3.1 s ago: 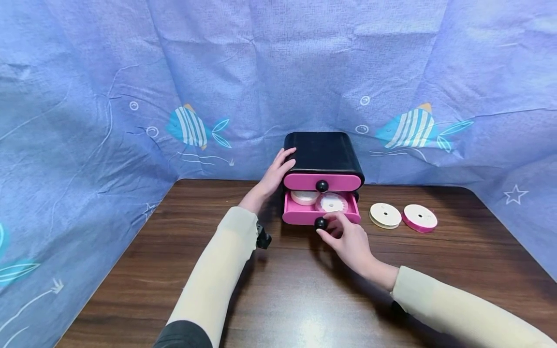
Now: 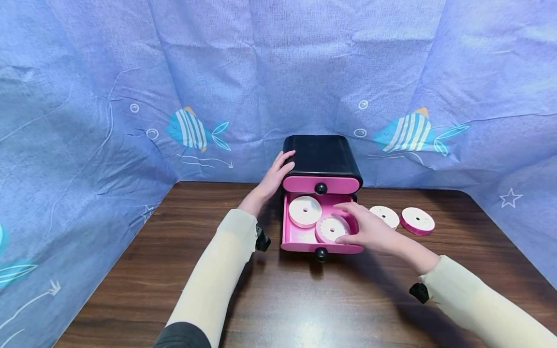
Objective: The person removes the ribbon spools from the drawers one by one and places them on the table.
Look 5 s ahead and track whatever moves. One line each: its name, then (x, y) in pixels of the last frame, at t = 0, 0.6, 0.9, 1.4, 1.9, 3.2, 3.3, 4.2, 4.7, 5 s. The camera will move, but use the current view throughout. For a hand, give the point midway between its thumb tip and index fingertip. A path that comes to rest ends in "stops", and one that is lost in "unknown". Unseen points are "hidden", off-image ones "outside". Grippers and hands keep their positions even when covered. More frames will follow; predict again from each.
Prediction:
light pink ribbon spool: (332, 230) (332, 229) (332, 227) (333, 228) (332, 228) (347, 220) (351, 220) (396, 227) (403, 235) (403, 237)
right hand: (336, 225) (332, 227) (332, 225) (331, 227) (331, 227) (345, 221) (349, 221) (396, 227) (406, 235) (405, 238)

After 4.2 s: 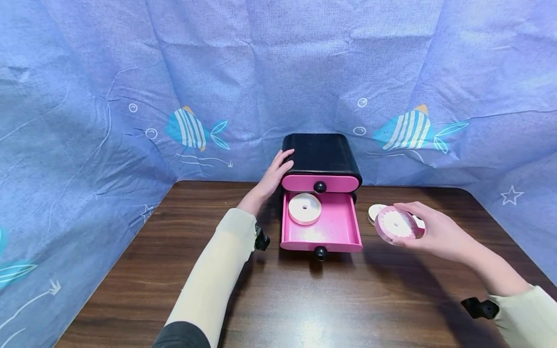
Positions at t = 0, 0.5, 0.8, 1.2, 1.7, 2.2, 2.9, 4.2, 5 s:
light pink ribbon spool: (395, 225) (403, 233) (402, 235) (399, 240) stops
right hand: (396, 226) (405, 233) (405, 236) (400, 242) (396, 244) (393, 245) (390, 216) (315, 216) (307, 217)

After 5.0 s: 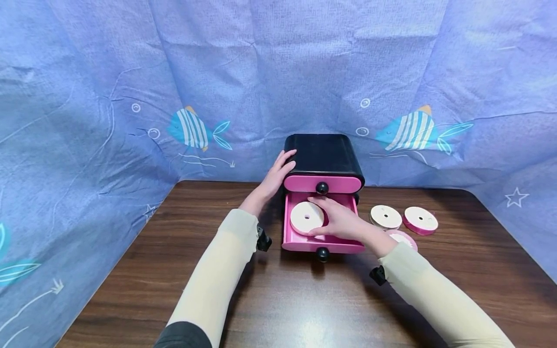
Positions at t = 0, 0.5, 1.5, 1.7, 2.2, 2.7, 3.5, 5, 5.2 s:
large white ribbon spool: (306, 218) (306, 218) (317, 216) (322, 216) (335, 218) (357, 221) (407, 236) (443, 246) (442, 247)
right hand: (309, 218) (305, 220) (316, 218) (320, 218) (333, 219) (356, 223) (408, 237) (445, 248) (443, 249)

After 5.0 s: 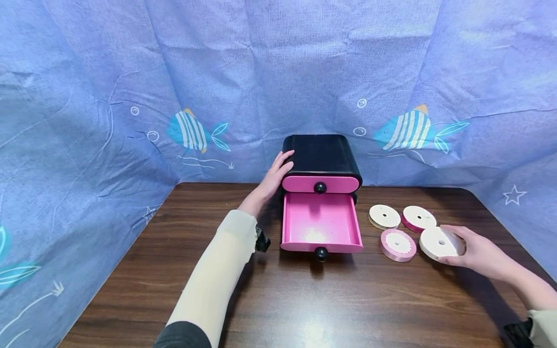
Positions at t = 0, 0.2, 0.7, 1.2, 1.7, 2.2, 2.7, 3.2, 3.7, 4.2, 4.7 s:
right hand: (443, 246) (441, 248) (437, 249) (436, 240) (402, 230) (370, 247) (344, 263) (322, 262) (318, 257) (317, 256) (317, 239)

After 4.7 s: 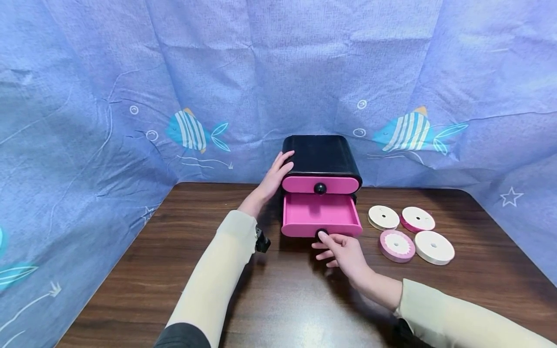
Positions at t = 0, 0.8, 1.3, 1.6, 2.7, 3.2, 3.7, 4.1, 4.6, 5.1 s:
pink middle drawer with black knob: (321, 219) (319, 208) (319, 202) stops
pink bottom drawer with black knob: hidden hidden (317, 216) (317, 216) (317, 216) (316, 217) (317, 220) (316, 226) (318, 233) (318, 233)
right hand: (317, 240) (316, 217) (315, 208) (315, 208) (315, 224) (312, 223) (313, 227) (312, 238) (315, 249) (313, 251)

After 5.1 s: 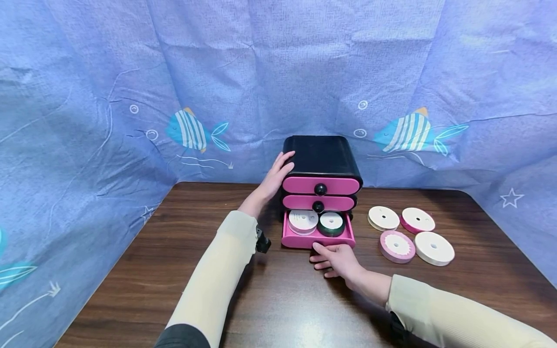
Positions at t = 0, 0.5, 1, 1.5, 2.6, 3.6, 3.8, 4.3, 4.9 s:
dark green ribbon spool: (332, 223) (332, 223) (332, 223) (332, 223) (332, 223) (332, 223) (334, 235) stops
right hand: (314, 251) (313, 258) (314, 266) (319, 268) (348, 220) (330, 232) stops

